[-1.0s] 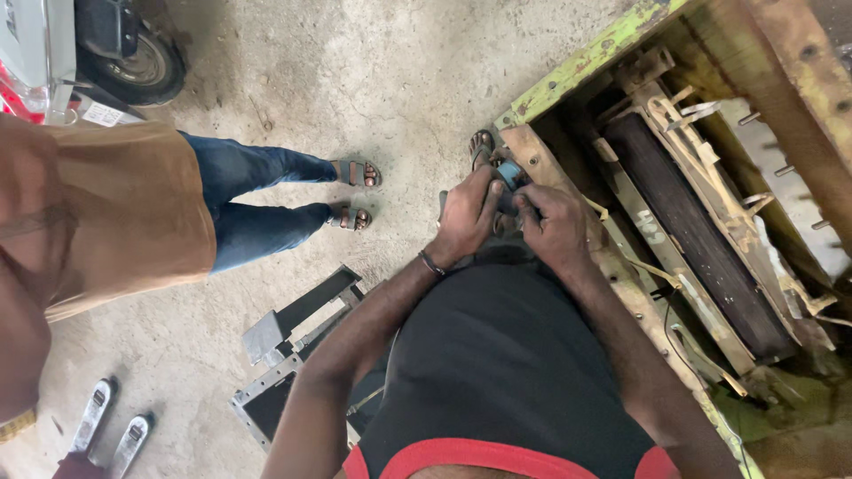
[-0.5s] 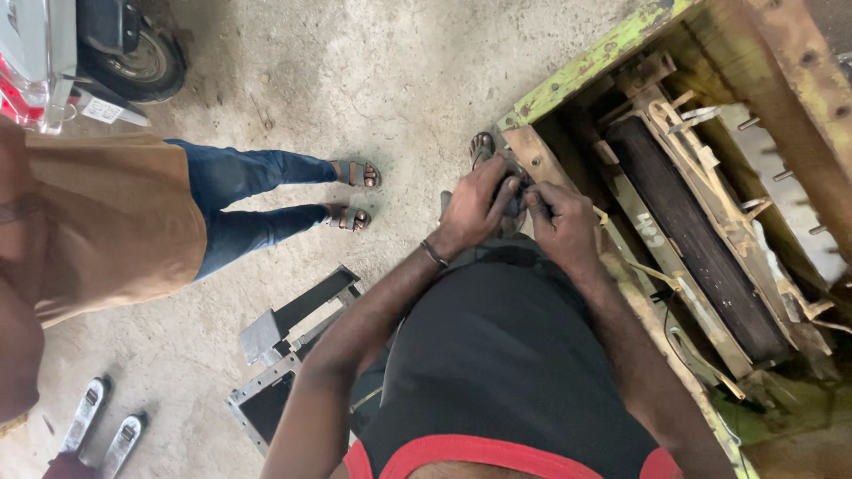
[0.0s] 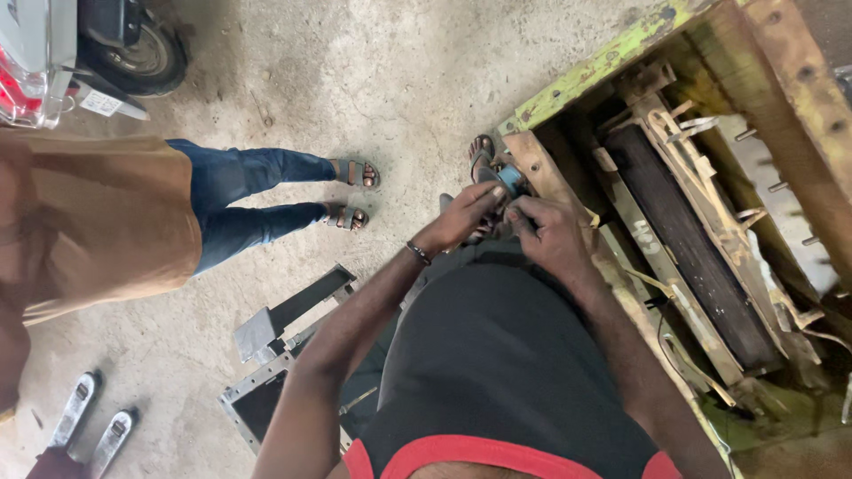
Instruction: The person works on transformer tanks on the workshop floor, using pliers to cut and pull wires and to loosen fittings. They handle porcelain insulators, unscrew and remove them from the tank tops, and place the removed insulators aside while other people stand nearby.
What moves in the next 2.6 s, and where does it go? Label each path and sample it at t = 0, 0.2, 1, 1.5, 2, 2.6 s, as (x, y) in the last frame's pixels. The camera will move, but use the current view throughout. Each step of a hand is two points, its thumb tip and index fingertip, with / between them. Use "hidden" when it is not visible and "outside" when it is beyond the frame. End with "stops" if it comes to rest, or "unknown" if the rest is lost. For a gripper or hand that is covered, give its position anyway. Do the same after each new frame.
left hand: (501, 189)/(511, 199) (496, 189)/(498, 202) (499, 184)/(501, 195) (505, 187)/(502, 184) stops
right hand: (510, 211)/(517, 211) (509, 211)/(518, 211) (511, 203)/(515, 200) (511, 201)/(518, 199) (510, 193)/(521, 192) (513, 200)/(516, 194)

